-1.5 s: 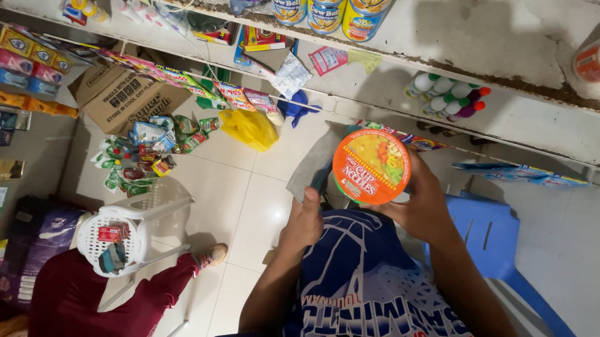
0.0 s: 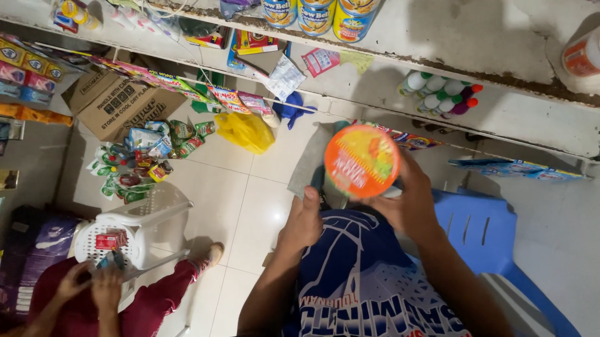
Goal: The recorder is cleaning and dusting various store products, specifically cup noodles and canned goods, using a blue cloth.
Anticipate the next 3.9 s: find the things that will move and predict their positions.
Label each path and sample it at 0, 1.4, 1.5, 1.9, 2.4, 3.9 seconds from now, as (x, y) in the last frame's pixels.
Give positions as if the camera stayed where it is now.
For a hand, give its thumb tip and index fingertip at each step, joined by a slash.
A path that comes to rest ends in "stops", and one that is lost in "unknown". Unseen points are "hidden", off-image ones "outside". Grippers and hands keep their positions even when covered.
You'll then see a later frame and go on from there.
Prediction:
orange-lidded Cup Noodles cup: (362, 163) (388, 148) (382, 153) (373, 163) (371, 156) (375, 169)
blue and grey cloth: (310, 164) (332, 169) (326, 169) (320, 165) (322, 164) (328, 162)
left hand: (309, 183)/(323, 155) (330, 195)/(343, 171) (329, 195)/(342, 170) (320, 189)/(334, 156) (329, 189)/(340, 160) (335, 199)/(341, 151)
right hand: (353, 199)/(375, 151) (365, 182)/(407, 137) (367, 189)/(417, 137) (359, 206)/(391, 136) (355, 202)/(403, 140) (364, 208)/(397, 142)

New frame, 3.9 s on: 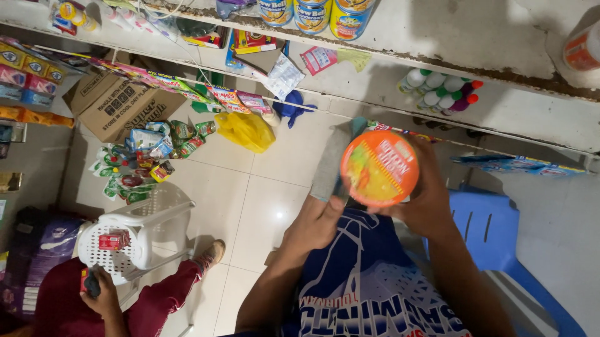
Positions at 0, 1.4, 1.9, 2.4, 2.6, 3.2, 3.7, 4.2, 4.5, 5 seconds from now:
orange-lidded Cup Noodles cup: (379, 169) (389, 166) (382, 157) (382, 158) (368, 170) (372, 158) (362, 173) (351, 166) (348, 178) (350, 186)
blue and grey cloth: (331, 163) (340, 157) (336, 155) (331, 167) (322, 162) (326, 166) (314, 172) (308, 180) (304, 196) (309, 204)
left hand: (340, 200)/(344, 153) (345, 195)/(356, 176) (348, 184)/(353, 154) (343, 185)/(351, 158) (342, 193)/(351, 164) (365, 211)/(344, 160) (362, 215)/(341, 173) (366, 213)/(332, 170) (365, 217)/(325, 178) (372, 223)/(340, 193)
right hand: (368, 209)/(399, 142) (380, 208)/(420, 120) (369, 200)/(409, 126) (369, 200)/(401, 128) (361, 219)/(384, 137) (360, 205)/(395, 142) (361, 214)/(374, 149) (350, 204)/(373, 139) (360, 222)/(368, 150) (369, 228)/(357, 154)

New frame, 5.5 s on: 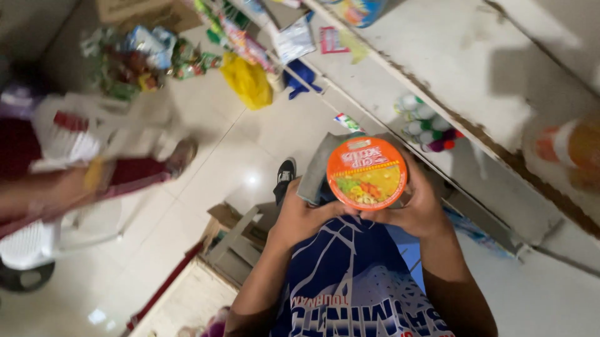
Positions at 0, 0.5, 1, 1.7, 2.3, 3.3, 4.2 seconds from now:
orange-lidded Cup Noodles cup: (367, 174) (414, 195) (419, 245) outside outside outside outside
blue and grey cloth: (317, 170) (373, 169) (406, 206) outside outside outside outside
left hand: (355, 211)/(342, 178) (380, 235)/(398, 176) (397, 260)/(430, 222) outside outside outside outside
right hand: (355, 225)/(377, 150) (375, 222)/(451, 182) (376, 260)/(455, 240) outside outside outside outside

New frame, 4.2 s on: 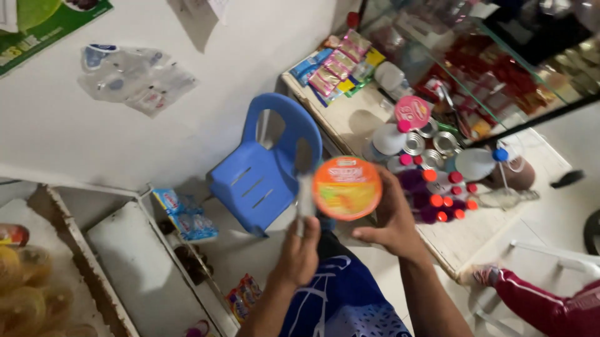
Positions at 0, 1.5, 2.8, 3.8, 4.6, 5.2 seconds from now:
orange-lidded Cup Noodles cup: (347, 189) outside outside outside outside outside
blue and grey cloth: (306, 199) outside outside outside outside outside
left hand: (309, 218)/(321, 198) outside outside outside outside outside
right hand: (350, 236)/(369, 170) outside outside outside outside outside

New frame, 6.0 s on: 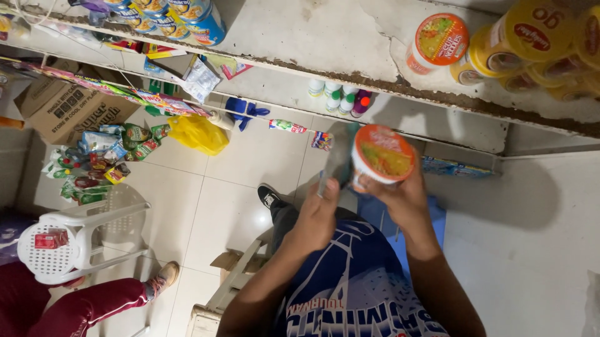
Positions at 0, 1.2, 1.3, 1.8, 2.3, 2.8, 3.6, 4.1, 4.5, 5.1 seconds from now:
orange-lidded Cup Noodles cup: (382, 157) (375, 160) (385, 155) (380, 165) (376, 148) (388, 134) (434, 7) outside outside outside
blue and grey cloth: (337, 161) (331, 154) (339, 159) (334, 149) (328, 144) (327, 150) (333, 128) (330, 133) (330, 135) (342, 126)
left hand: (331, 179)/(352, 185) (323, 180)/(343, 180) (328, 183)/(348, 186) (316, 173)/(341, 195) (316, 171)/(334, 176) (312, 162)/(330, 152) (308, 120)/(319, 133) (300, 125)/(325, 147) (300, 127)/(318, 148) (312, 107)/(342, 133)
right hand: (360, 185)/(391, 144) (359, 195)/(403, 142) (359, 185)/(414, 141) (352, 196)/(400, 135) (354, 180)/(403, 127) (359, 166)/(413, 115) (406, 39)/(446, 16) (395, 29)/(430, 4) (387, 22)/outside (382, 14)/outside

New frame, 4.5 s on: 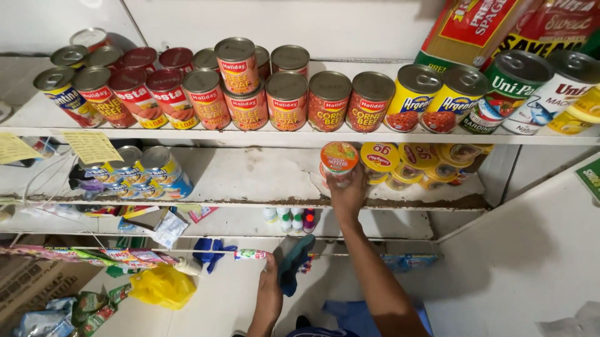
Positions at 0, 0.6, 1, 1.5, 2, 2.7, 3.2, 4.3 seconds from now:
orange-lidded Cup Noodles cup: (339, 162) (336, 156) (339, 155) (340, 150) (338, 152) (337, 154) (337, 154) hidden
blue and grey cloth: (294, 263) (301, 255) (303, 252) (307, 253) (308, 263) (298, 262) (305, 265) outside
left hand: (267, 257)/(286, 275) (274, 242)/(303, 260) (275, 243)/(299, 254) (283, 239)/(287, 251) (283, 249)/(290, 266) (274, 248)/(283, 269) (293, 244)/(291, 247) outside
right hand: (329, 178)/(353, 160) (325, 172)/(353, 152) (325, 170)/(351, 152) (323, 166)/(350, 152) (324, 169)/(350, 156) (325, 180)/(349, 168) (317, 271)/(323, 250) outside

